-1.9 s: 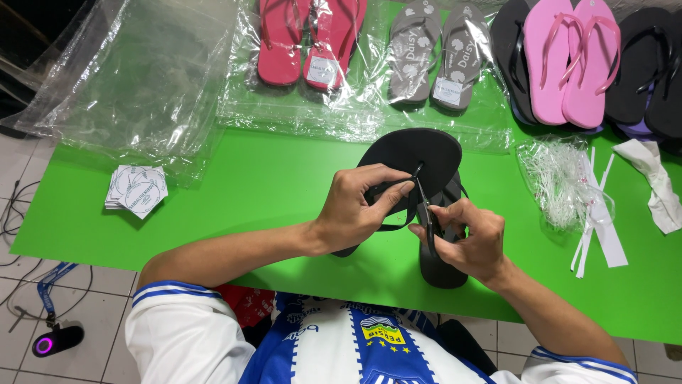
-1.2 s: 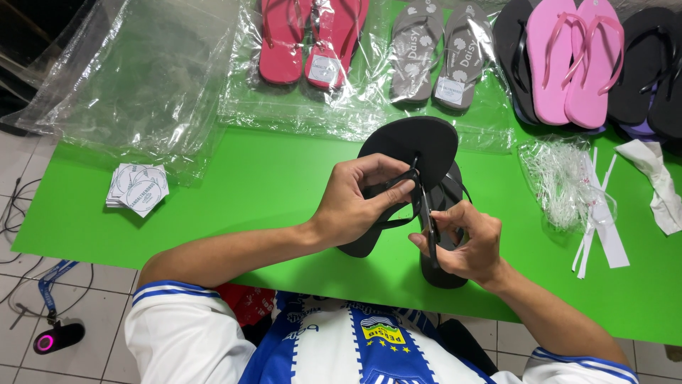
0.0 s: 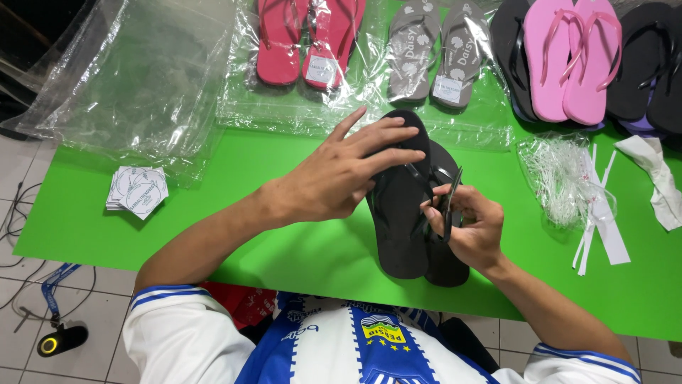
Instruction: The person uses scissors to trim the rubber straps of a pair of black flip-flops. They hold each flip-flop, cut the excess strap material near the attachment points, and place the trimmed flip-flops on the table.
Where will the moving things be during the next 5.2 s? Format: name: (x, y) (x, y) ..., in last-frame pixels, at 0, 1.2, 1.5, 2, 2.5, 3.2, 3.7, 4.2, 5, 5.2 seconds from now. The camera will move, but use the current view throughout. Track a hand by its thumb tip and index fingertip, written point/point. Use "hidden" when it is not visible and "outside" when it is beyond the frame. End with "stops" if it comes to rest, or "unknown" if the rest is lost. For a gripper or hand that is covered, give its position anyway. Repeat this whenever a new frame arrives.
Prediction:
black flip-flop: (401, 197) (412, 114) (411, 117) (454, 114) (433, 104) (431, 109) (445, 140) (446, 146) (449, 137) (453, 142)
black-handled scissors: (451, 199) (459, 202) (421, 222) (417, 217) (425, 204) (422, 214) stops
left hand: (355, 181)/(419, 155) (370, 141)/(367, 108) (388, 155)/(380, 136) (403, 174)/(395, 157) (397, 165)/(393, 154) (396, 173)/(393, 166) (392, 178)/(394, 175) stops
right hand: (425, 211)/(435, 193) (428, 205)/(447, 186) (405, 232)/(422, 210) (403, 228)/(421, 212) (411, 213)/(431, 201) (409, 222)/(430, 212) (405, 230)/(422, 218) (408, 227)/(424, 220) (411, 232)/(424, 222) (410, 234)/(424, 224)

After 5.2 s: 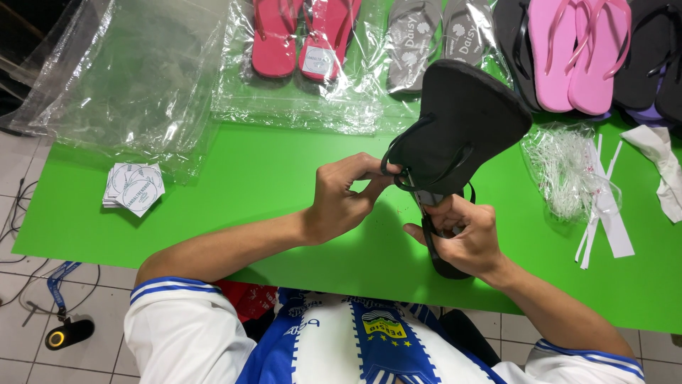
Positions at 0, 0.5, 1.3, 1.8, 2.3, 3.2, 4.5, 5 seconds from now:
black flip-flop: (456, 133) (454, 126) (420, 96) (438, 126) (441, 140) (433, 119) (410, 107) (419, 110)
left hand: (394, 173)/(397, 172) (395, 173)/(396, 170) (394, 166)/(390, 155) (394, 176)/(393, 172) (395, 174)/(394, 180) (397, 173)/(394, 169) (401, 168)/(393, 150) (401, 171)/(393, 156)
right hand: (412, 228)/(426, 218) (412, 225)/(428, 214) (420, 217)/(437, 207) (407, 225)/(426, 213) (409, 226)/(426, 217) (412, 223)/(430, 210) (417, 215)/(433, 200) (413, 224)/(427, 209)

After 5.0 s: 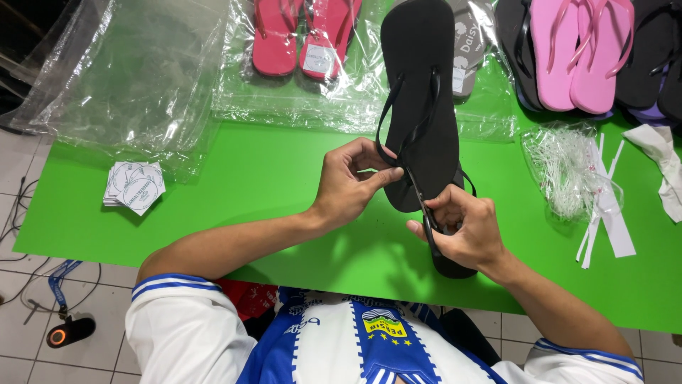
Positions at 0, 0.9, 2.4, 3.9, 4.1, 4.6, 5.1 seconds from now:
black flip-flop: (420, 109) (411, 110) (438, 155) (311, 212) (305, 216) (307, 209) (307, 209)
black flip-flop with round sticker: (448, 204) (448, 204) (448, 204) (436, 208) (432, 207) (416, 211) (409, 207)
black-handled scissors: (424, 210) (424, 208) (469, 182) (457, 162) (461, 166) (457, 187) (452, 175)
left hand: (402, 170)/(394, 155) (401, 171)/(393, 158) (392, 175)/(402, 162) (333, 218)/(332, 214) (345, 229)/(340, 211) (417, 216)/(403, 177) (389, 185)/(404, 171)
right hand: (414, 223)/(427, 208) (416, 220)/(428, 210) (439, 199)/(457, 175) (443, 176)/(454, 155) (438, 175)/(457, 153) (428, 193)/(449, 177) (423, 189)/(439, 169)

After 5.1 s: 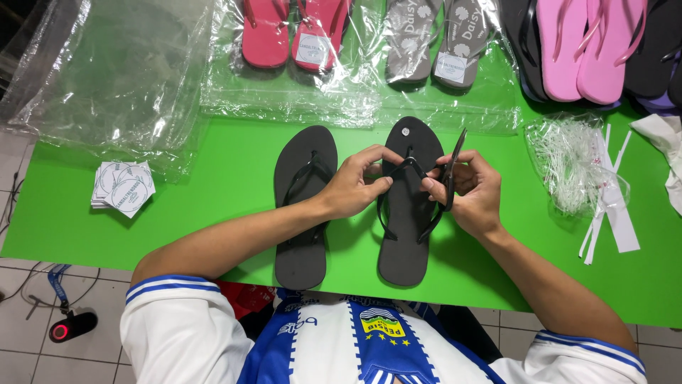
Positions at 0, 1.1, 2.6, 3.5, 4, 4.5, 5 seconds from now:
black flip-flop with round sticker: (408, 202) (385, 205) (393, 205) (395, 203) (395, 203) (392, 196) (392, 196)
black-handled scissors: (453, 166) (466, 155) (461, 155) (462, 161) (457, 183) (449, 181) (439, 195)
left hand: (387, 178)/(403, 163) (397, 153)/(405, 165) (405, 182)/(411, 170) (404, 168)/(406, 159) (406, 170)/(408, 165) (394, 163)/(393, 158) (397, 160)/(396, 151)
right hand: (423, 181)/(439, 161) (431, 161)/(463, 133) (439, 162)/(462, 144) (447, 167)/(471, 141) (455, 204)/(469, 178) (458, 189)/(461, 181) (435, 208)/(449, 195)

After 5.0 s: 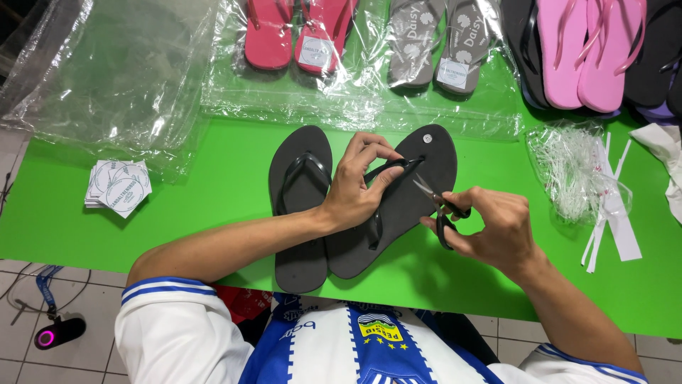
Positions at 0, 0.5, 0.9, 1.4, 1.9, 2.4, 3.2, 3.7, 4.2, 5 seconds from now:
black-handled scissors: (439, 202) (454, 179) (462, 175) (462, 176) (464, 177) (462, 179) (447, 192) (439, 189) (443, 189) (448, 186)
left hand: (398, 167)/(398, 157) (401, 171)/(404, 166) (403, 174)/(408, 170) (404, 177)/(411, 171) (404, 177)/(408, 170) (405, 175)/(411, 169) (400, 167)/(399, 159) stops
right hand: (435, 215)/(450, 201) (461, 181)/(463, 175) (475, 164)/(469, 172) (473, 164)/(472, 173) (475, 179)/(474, 173) (475, 171)/(467, 173) (456, 210)/(465, 199) (440, 205)/(446, 192) (450, 203)/(451, 191) (456, 196)/(456, 184)

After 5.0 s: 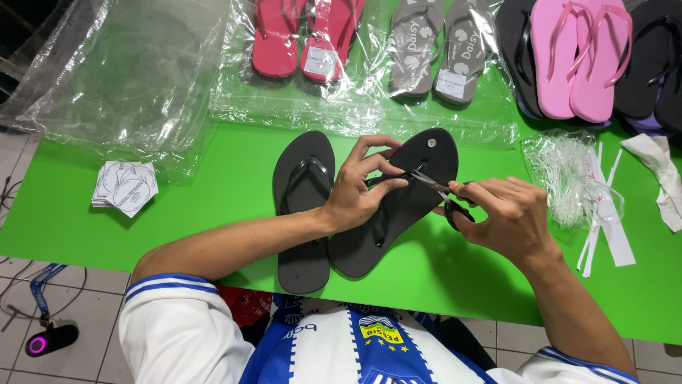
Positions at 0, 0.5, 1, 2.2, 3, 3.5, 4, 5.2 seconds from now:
black flip-flop with round sticker: (394, 204) (398, 210) (398, 211) (418, 192) (432, 165) (446, 166) (446, 166) (404, 147)
black-handled scissors: (447, 193) (455, 198) (460, 197) (486, 176) (449, 216) (453, 210) (453, 207) (491, 199)
left hand: (406, 179)/(403, 169) (410, 187)/(410, 183) (412, 192)/(412, 186) (407, 167)/(426, 167) (435, 165)/(428, 160) (451, 182)/(443, 178) (449, 185)/(443, 180) (463, 136)/(450, 140)
right hand: (454, 202)/(454, 191) (451, 212)/(463, 195) (468, 200)/(467, 194) (463, 183)/(485, 158) (437, 226)/(464, 210) (441, 217)/(467, 206) (439, 215)/(464, 208) (468, 198)/(503, 177)

